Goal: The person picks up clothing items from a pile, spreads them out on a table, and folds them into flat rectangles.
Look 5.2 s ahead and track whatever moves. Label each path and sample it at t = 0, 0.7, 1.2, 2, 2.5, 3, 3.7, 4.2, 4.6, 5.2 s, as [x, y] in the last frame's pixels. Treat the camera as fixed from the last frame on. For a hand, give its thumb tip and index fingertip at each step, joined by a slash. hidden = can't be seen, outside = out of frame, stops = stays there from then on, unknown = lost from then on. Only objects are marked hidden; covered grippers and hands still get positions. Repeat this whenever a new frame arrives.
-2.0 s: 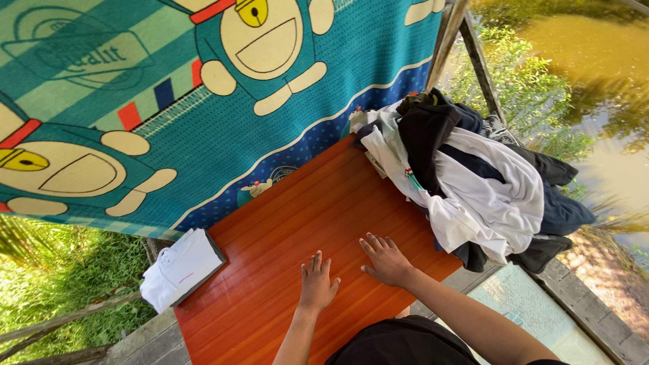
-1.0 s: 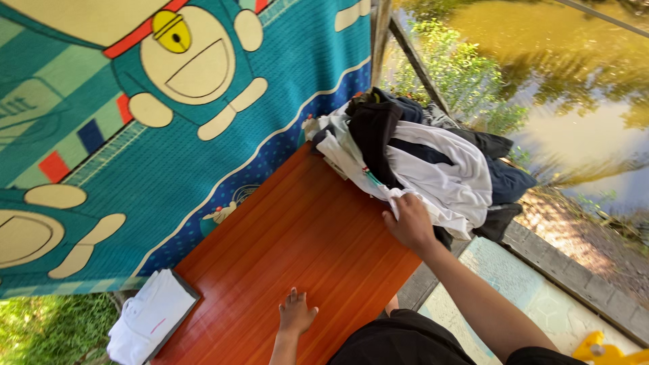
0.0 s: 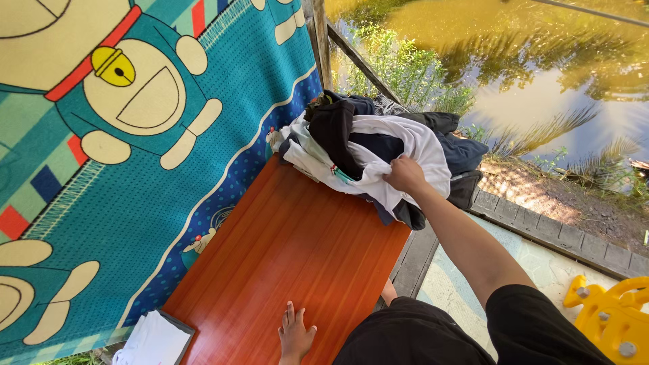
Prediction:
loose white shirt: [411, 157] [381, 164] [365, 148] stops
navy garment with yellow print: [360, 104] [360, 104] [374, 94] [344, 130] [338, 121] stops
black garment: [332, 130] [332, 130] [332, 130] [321, 178] [295, 199] stops
black-and-white patterned cloth: [388, 106] [388, 106] [388, 106] [388, 106] [420, 104] [401, 100] [413, 107] [397, 136] [444, 127] [403, 241]
bunch of dark grey and green clothes: hidden hidden hidden hidden hidden hidden hidden hidden [407, 119] [428, 169]
left hand: [313, 328]/[301, 310] [313, 327]/[302, 307] [316, 325]/[302, 307] [318, 327]/[303, 312] [320, 322]/[308, 315] [324, 321]/[311, 315] [322, 324]/[313, 320] [322, 323]/[312, 322] [318, 304]/[301, 296] [398, 190]/[380, 160]
right hand: [384, 178]/[393, 169] [375, 156]/[377, 147] [393, 125]/[402, 98] [362, 219]/[360, 209] [376, 130]/[382, 98] [365, 167]/[366, 167] [362, 150]/[372, 142] [400, 120]/[405, 111] [418, 189]/[425, 172] [372, 284]/[387, 280]

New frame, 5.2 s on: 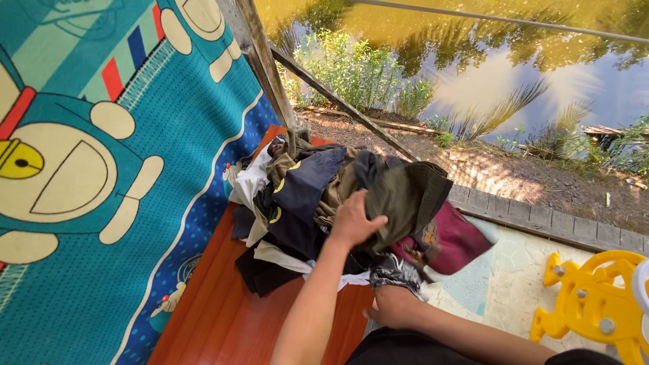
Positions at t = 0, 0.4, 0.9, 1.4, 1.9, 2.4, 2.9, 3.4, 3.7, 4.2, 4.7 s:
olive-brown T-shirt: [337, 193] [337, 193] [351, 183] [349, 169] [317, 162] [274, 150] [219, 293] outside outside outside [191, 335]
navy garment with yellow print: [302, 198] [302, 198] [305, 203] [307, 180] [305, 208] stops
black-and-white patterned cloth: [396, 274] [371, 266] stops
bunch of dark grey and green clothes: [411, 203] [425, 235] [406, 237] [393, 227] [383, 178] stops
left hand: [383, 216]/[362, 187] [404, 269]/[395, 243] [344, 237]/[302, 237] [335, 217]/[299, 207] [327, 177]/[320, 167] [259, 164]/[248, 143] [96, 346]/[98, 325] outside outside outside outside
right hand: [369, 314]/[384, 307] [393, 200]/[410, 173] [393, 202]/[404, 177] [381, 188]/[393, 148] [328, 159]/[319, 156] [294, 190]/[278, 144] [250, 203]/[247, 216] [307, 315]/[287, 302] [280, 232]/[265, 233] [248, 189]/[227, 184] [242, 150]/[237, 142]

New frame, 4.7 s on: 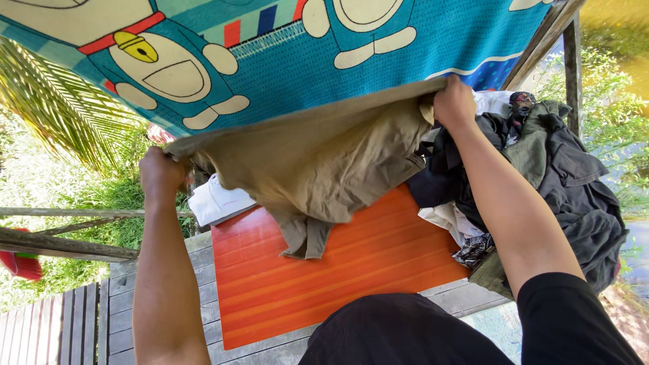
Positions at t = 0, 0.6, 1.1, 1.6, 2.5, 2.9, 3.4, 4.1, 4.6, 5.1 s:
olive-brown T-shirt: [309, 162] [298, 107] [337, 200] [341, 225] [348, 253] [347, 251] [347, 267] [349, 274] stops
left hand: [187, 158]/[179, 159] [124, 88]/[100, 73] [262, 297]/[255, 292] [279, 319]/[271, 316] [314, 336]/[301, 315] [305, 292]/[289, 272] [305, 289]/[288, 271] [314, 266]/[296, 248] [311, 264]/[289, 245] [308, 279]/[289, 260]
right hand: [443, 91]/[445, 83] [490, 22]/[481, 5] [455, 225]/[447, 207] [433, 267]/[445, 248] [415, 304]/[428, 295] [399, 265]/[409, 241] [396, 262]/[407, 237] [382, 259]/[394, 235] stops

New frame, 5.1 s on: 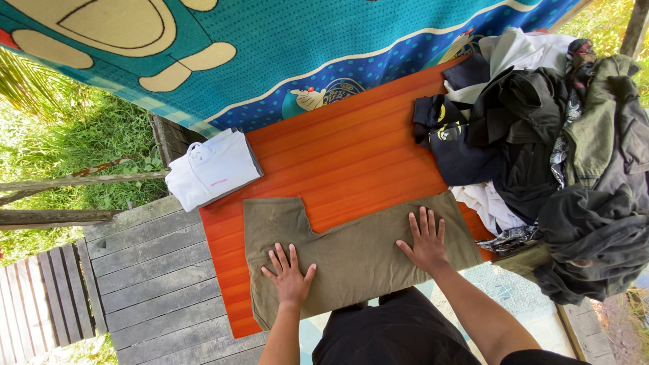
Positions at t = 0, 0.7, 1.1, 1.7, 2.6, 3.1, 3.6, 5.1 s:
olive-brown T-shirt: [357, 259] [350, 246] [358, 245] [361, 251] [354, 268] [354, 268] [356, 265] [340, 239]
left hand: [314, 265]/[290, 246] [296, 245]/[277, 226] [262, 217]/[257, 193] [257, 248]/[257, 242] [303, 348]/[301, 334] [302, 286]/[270, 258] [345, 267]/[337, 243] [284, 227]/[259, 210]
right hand: [397, 242]/[412, 212] [406, 188]/[407, 166] [422, 176]/[412, 167] [436, 189]/[437, 181] [445, 256]/[452, 243] [420, 227]/[429, 201] [345, 269]/[344, 239] [375, 197]/[386, 169]

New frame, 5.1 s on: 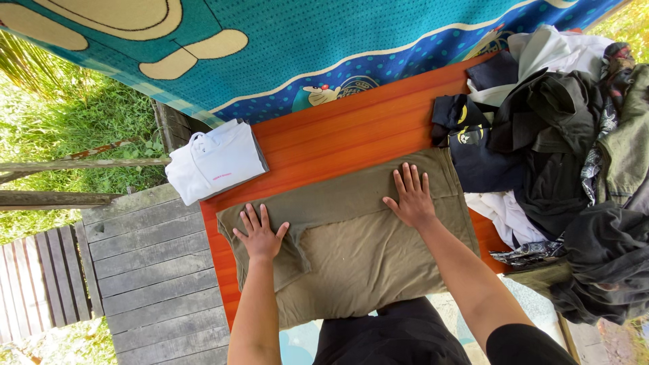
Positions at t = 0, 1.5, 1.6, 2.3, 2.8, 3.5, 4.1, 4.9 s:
olive-brown T-shirt: [345, 238] [348, 239] [348, 238] [350, 240] [349, 217] [346, 217] [343, 219] [342, 222]
left hand: [288, 223]/[262, 204] [284, 324]/[254, 323] [285, 320]/[261, 315] [255, 324]/[261, 317] [248, 248]/[244, 231] [233, 223]/[249, 224] [245, 245]/[234, 245] [242, 278]/[240, 279]
right hand: [384, 197]/[397, 168] [445, 294]/[442, 270] [449, 290]/[445, 270] [473, 254]/[467, 248] [446, 202]/[454, 185] [448, 195]/[457, 186] [394, 215]/[401, 198] [423, 229]/[440, 209]

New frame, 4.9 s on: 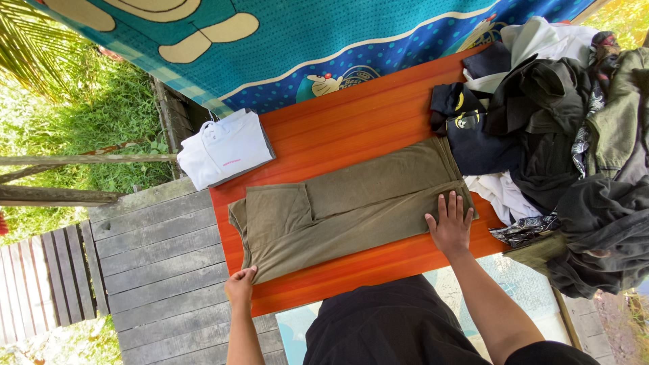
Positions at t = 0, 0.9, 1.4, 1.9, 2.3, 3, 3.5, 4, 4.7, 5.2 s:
olive-brown T-shirt: [350, 208] [358, 208] [350, 211] [350, 211] [350, 211] [353, 219] stops
left hand: [252, 263]/[250, 266] [256, 202]/[253, 203] [308, 235]/[290, 217] [307, 238]/[285, 221] [307, 248]/[285, 231] [257, 211]/[240, 204] [288, 229]/[285, 227] [280, 281]/[271, 270] [257, 283]/[254, 272] [329, 252]/[310, 230]
right hand: [428, 214]/[443, 195] [298, 214]/[303, 194] [337, 242]/[339, 216] [433, 226]/[452, 202] [441, 227]/[456, 198] [325, 224]/[323, 211] [317, 213]/[305, 228] [326, 238]/[326, 218] [328, 243]/[328, 219] [383, 221]/[392, 196]

